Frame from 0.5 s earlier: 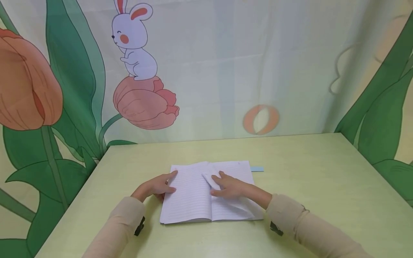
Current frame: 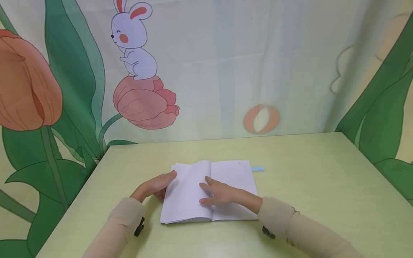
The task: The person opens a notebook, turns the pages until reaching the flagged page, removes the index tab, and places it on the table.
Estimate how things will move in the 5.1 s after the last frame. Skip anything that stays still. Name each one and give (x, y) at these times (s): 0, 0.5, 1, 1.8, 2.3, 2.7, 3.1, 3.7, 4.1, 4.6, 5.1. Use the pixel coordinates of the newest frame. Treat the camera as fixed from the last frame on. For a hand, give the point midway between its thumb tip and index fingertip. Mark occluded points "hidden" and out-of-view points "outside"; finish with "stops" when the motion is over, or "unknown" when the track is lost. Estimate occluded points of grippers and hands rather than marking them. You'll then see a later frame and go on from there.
right hand: (201, 186) (207, 186) (230, 173) (236, 170) (227, 173) (213, 177) (205, 182) (204, 189) (221, 180) (235, 171) (236, 170)

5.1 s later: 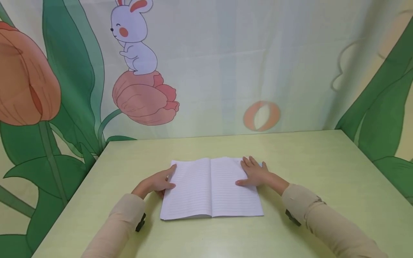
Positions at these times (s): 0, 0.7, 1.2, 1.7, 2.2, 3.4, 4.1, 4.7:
right hand: (236, 168) (213, 177) (198, 187) (206, 184) (236, 168) (214, 172) (204, 186) (238, 166)

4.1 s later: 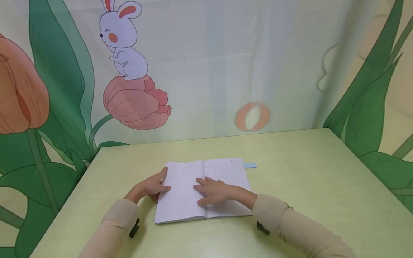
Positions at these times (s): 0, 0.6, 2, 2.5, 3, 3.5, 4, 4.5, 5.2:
right hand: (197, 188) (231, 167) (200, 181) (197, 186) (221, 175) (233, 166) (228, 170) (210, 175) (194, 186)

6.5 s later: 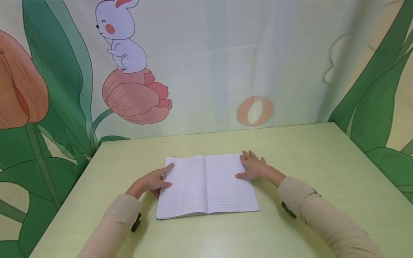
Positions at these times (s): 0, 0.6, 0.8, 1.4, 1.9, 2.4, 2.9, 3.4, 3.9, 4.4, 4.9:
right hand: (236, 162) (221, 169) (211, 172) (194, 180) (203, 177) (225, 168) (235, 161) (228, 166) (206, 172) (192, 182) (209, 177)

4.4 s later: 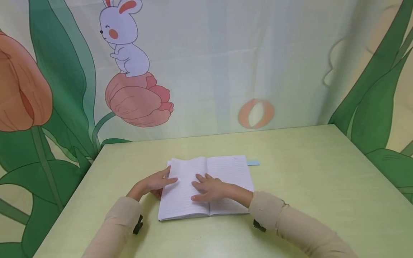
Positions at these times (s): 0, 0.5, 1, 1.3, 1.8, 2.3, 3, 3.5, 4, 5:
right hand: (194, 184) (210, 179) (234, 167) (236, 166) (226, 170) (195, 181) (231, 166) (232, 167) (216, 173) unknown

